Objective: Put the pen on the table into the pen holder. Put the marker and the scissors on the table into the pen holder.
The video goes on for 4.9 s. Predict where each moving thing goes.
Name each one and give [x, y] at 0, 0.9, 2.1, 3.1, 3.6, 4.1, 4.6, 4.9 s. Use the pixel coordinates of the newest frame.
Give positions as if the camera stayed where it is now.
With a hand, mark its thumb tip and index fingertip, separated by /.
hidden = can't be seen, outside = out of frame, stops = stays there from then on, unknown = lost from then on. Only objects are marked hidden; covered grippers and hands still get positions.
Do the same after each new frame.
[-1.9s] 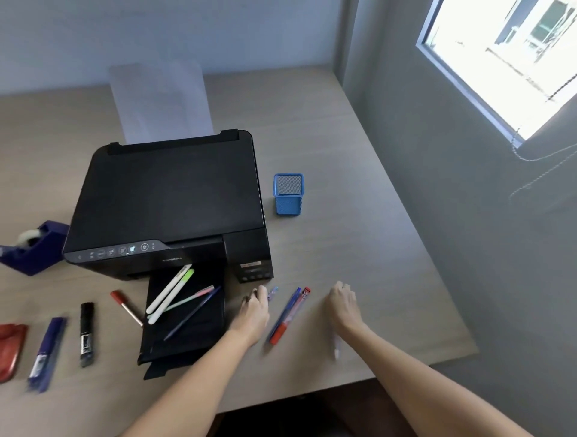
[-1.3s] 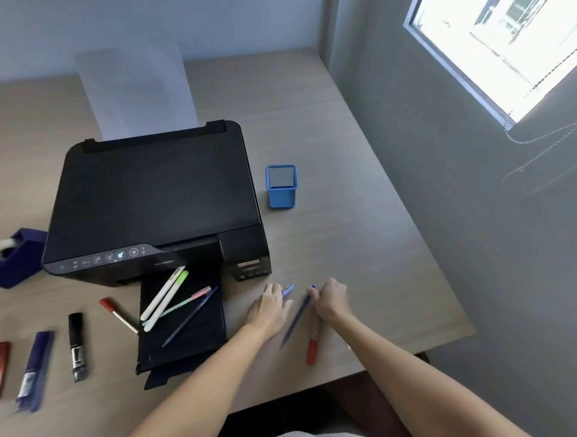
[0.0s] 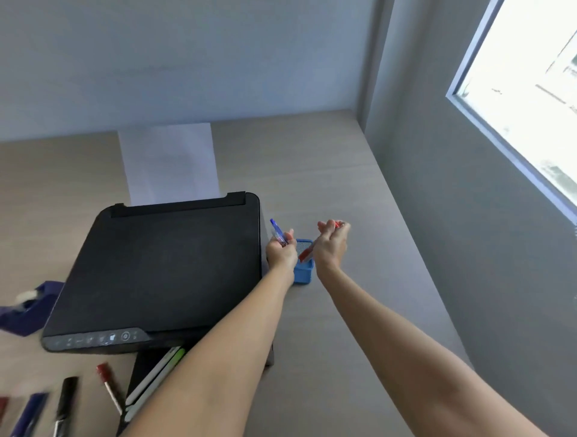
bunch of red and blue pens: [316, 243] [302, 250] stops
pair of white highlighters, one green-capped: [153, 382] [153, 382] [160, 368] [248, 283] [289, 245] stops
pair of thin green and dark blue pens: [174, 402] [174, 402] [180, 391] [359, 267] [322, 243] [308, 248] stops
left hand: [291, 237]/[293, 235] [186, 239]/[203, 234] [142, 375]/[142, 368] [255, 294]/[264, 288] [293, 247]/[291, 240] [281, 236]/[277, 219] [72, 258]/[80, 243] outside
right hand: [332, 220]/[326, 226] [246, 204]/[244, 197] [180, 400]/[183, 379] [345, 269]/[341, 275] [315, 251]/[310, 254] [316, 225]/[322, 219] [155, 224]/[156, 221] [21, 302]/[19, 300]

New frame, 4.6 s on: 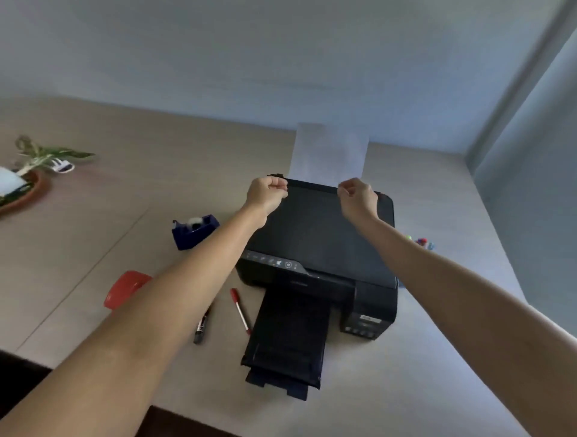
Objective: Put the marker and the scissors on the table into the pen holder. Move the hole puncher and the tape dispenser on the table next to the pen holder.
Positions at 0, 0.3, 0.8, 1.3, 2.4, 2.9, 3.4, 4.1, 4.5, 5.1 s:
blue marker and blue pen: [175, 312] [175, 312] [181, 311] [182, 318] [395, 214] [415, 245] stops
black marker: [202, 326] [202, 326] [202, 326] [202, 326] [465, 222] [443, 250] [426, 237] stops
white pen with red cap: [241, 311] [241, 311] [235, 298] [220, 290] [475, 216] [451, 246] [433, 240] stops
blue mesh pen holder: [418, 266] [418, 266] [418, 266] [418, 266] [418, 266] [418, 266] [418, 266] [422, 263] [414, 255] [414, 255]
left hand: [284, 195]/[287, 188] [192, 246]/[200, 244] [168, 327]/[169, 303] [174, 319]/[175, 317] [405, 209]/[410, 205] [428, 246]/[428, 245] [415, 242]/[424, 254] [401, 228]/[412, 244] [406, 218]/[400, 233] [302, 164]/[314, 175]
right hand: [344, 190]/[339, 189] [241, 215]/[236, 213] [233, 304]/[228, 296] [214, 291]/[217, 298] [457, 203]/[462, 211] [438, 238]/[438, 244] [436, 245]/[427, 247] [449, 237]/[421, 245] [457, 224]/[438, 236] [365, 155]/[363, 159]

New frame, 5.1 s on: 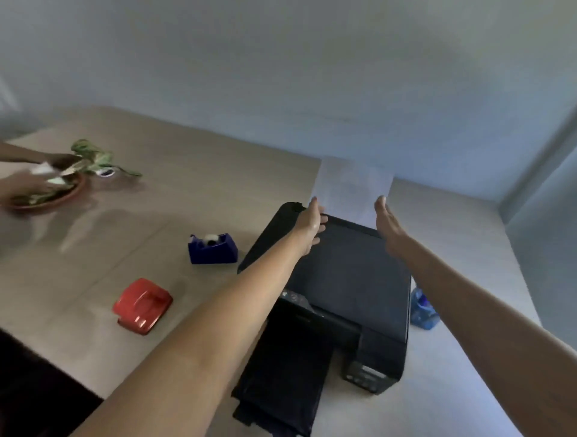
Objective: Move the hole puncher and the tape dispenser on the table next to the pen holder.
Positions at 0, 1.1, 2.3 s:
red hole puncher: [142, 305] [142, 302] [460, 346]
dark blue tape dispenser: [213, 250] [200, 253] [547, 336]
left hand: [315, 198]/[327, 210] [136, 284]/[136, 286] [465, 321]/[470, 327]
right hand: [380, 196]/[380, 199] [206, 262]/[214, 249] [549, 351]/outside

